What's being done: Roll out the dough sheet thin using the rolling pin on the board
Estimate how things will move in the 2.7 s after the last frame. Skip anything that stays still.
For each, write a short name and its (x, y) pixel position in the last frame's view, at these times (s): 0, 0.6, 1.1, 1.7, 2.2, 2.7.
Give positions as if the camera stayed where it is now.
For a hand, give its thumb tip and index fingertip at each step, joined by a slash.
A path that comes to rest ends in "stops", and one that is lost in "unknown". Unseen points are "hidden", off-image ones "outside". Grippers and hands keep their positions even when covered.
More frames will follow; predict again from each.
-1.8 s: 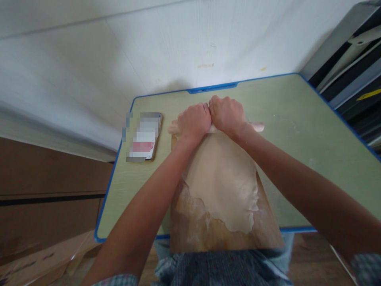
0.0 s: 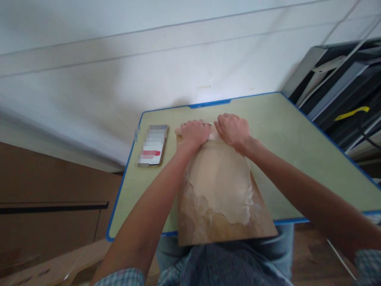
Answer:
wooden rolling pin: (213, 133) (227, 151) (230, 149) (233, 140) (225, 153) (226, 154)
flat dough sheet: (218, 176) (220, 177) (219, 179) (224, 169) (216, 182) (217, 183)
wooden cutting board: (220, 187) (219, 180) (218, 186) (221, 175) (216, 191) (217, 193)
left hand: (206, 123)/(201, 127) (219, 140)/(217, 137) (226, 129)/(223, 126) (234, 123)/(227, 124) (223, 135)/(218, 132) (222, 135)/(218, 129)
right hand: (217, 122)/(219, 125) (230, 159)/(238, 159) (232, 157)/(239, 151) (235, 148)/(241, 145) (228, 160)/(232, 154) (227, 162)/(235, 151)

